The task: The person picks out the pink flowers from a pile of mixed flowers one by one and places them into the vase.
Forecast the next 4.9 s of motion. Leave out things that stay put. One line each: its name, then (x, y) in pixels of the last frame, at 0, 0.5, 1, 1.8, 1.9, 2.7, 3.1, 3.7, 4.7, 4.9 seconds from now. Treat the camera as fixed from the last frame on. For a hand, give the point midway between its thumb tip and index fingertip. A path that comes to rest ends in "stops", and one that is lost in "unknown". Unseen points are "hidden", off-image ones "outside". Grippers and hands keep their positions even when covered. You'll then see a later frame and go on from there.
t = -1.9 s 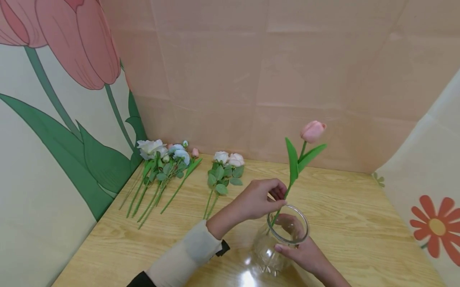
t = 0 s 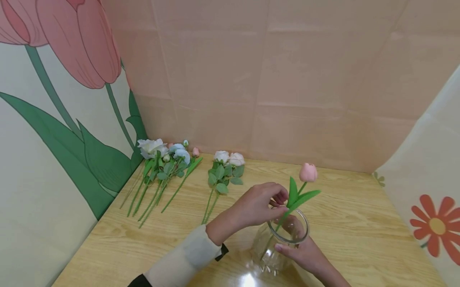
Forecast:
left hand: (299, 206) (298, 206) (288, 197) (255, 183) (252, 182) (234, 179) (228, 178) (220, 178) (211, 177) (210, 177)

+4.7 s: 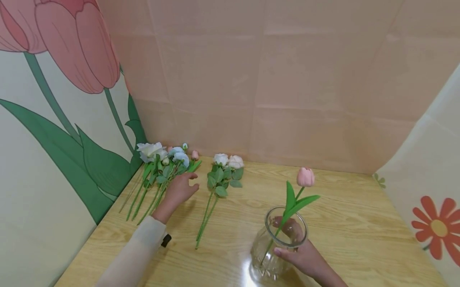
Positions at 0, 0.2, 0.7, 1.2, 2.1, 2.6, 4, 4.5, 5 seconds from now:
left hand: (210, 180) (209, 180) (204, 181) (201, 181) (198, 183) (197, 184) (192, 187) (192, 187) (196, 188)

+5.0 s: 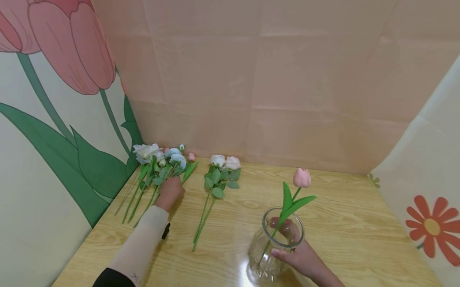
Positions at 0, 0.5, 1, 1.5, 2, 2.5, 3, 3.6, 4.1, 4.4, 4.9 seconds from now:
pink tulip with green leaves: (185, 177) (186, 176) (186, 175) (186, 175) (186, 173) (186, 173) (186, 172) (185, 171) (187, 170) stops
left hand: (193, 189) (194, 187) (195, 189) (195, 188) (195, 188) (194, 187) (194, 187) (192, 186) (194, 183) (196, 182) (197, 180)

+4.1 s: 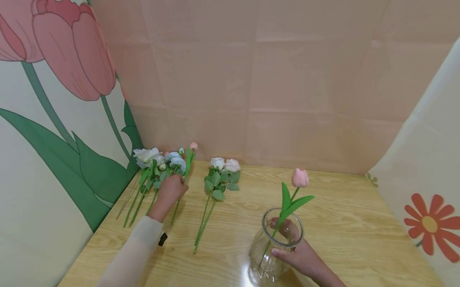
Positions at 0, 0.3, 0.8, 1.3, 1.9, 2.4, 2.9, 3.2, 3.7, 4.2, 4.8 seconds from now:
pink tulip with green leaves: (187, 172) (188, 171) (189, 170) (191, 169) (192, 168) (193, 168) (201, 167) (206, 165) (212, 164) (220, 164) (227, 165)
left hand: (194, 186) (197, 185) (198, 183) (199, 182) (200, 181) (202, 181) (210, 180) (216, 179) (222, 178) (230, 180) (237, 181)

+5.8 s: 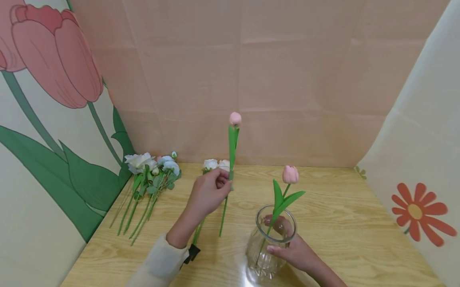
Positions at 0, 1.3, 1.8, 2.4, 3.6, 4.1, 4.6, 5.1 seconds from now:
pink tulip with green leaves: (232, 163) (253, 156) (254, 151) (262, 150) (267, 164) (268, 169) (268, 172) (269, 180)
left hand: (243, 181) (263, 173) (267, 168) (276, 167) (282, 178) (281, 182) (281, 188) (281, 196)

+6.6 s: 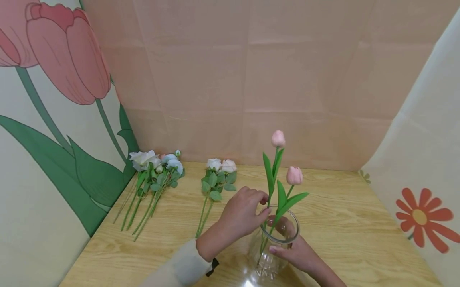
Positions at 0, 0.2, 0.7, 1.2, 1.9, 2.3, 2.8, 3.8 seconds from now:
pink tulip with green leaves: (271, 190) (272, 198) (274, 211) stops
left hand: (281, 207) (281, 208) (277, 209) (268, 204) (251, 201) (241, 198) (229, 195) (210, 194)

